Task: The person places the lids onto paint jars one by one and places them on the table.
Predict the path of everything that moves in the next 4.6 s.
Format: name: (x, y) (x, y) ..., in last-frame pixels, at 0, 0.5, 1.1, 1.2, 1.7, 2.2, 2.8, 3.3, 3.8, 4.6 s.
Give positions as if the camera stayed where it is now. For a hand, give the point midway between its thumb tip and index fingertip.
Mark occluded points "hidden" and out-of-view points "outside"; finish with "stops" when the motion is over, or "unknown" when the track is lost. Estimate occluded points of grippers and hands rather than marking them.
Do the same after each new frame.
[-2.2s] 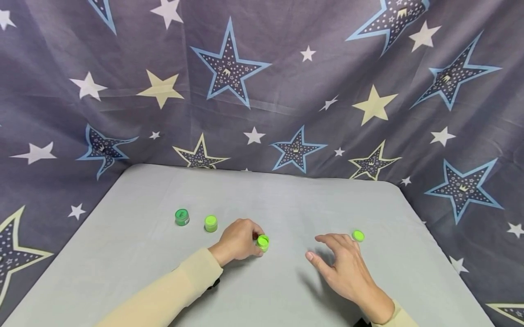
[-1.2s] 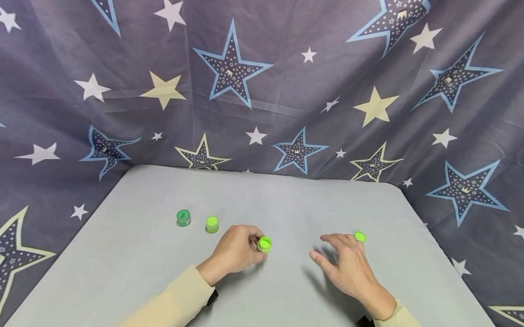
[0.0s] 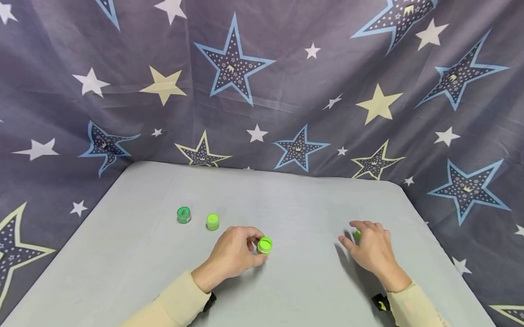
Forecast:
small lime green paint jar: (264, 247) (264, 247) (264, 247) (264, 247) (265, 247) (267, 247) (268, 247) (271, 247) (274, 248) (279, 251)
lime green jar lid: (359, 235) (362, 234) (361, 234) (361, 234) (359, 232) (351, 230) (337, 231) (328, 232) (317, 233) (301, 239)
left hand: (260, 250) (260, 250) (260, 250) (260, 250) (261, 251) (263, 250) (264, 250) (266, 251) (270, 252) (274, 254)
right hand: (337, 228) (349, 227) (350, 233) (350, 233) (348, 231) (340, 229) (327, 230) (317, 231) (306, 232) (291, 239)

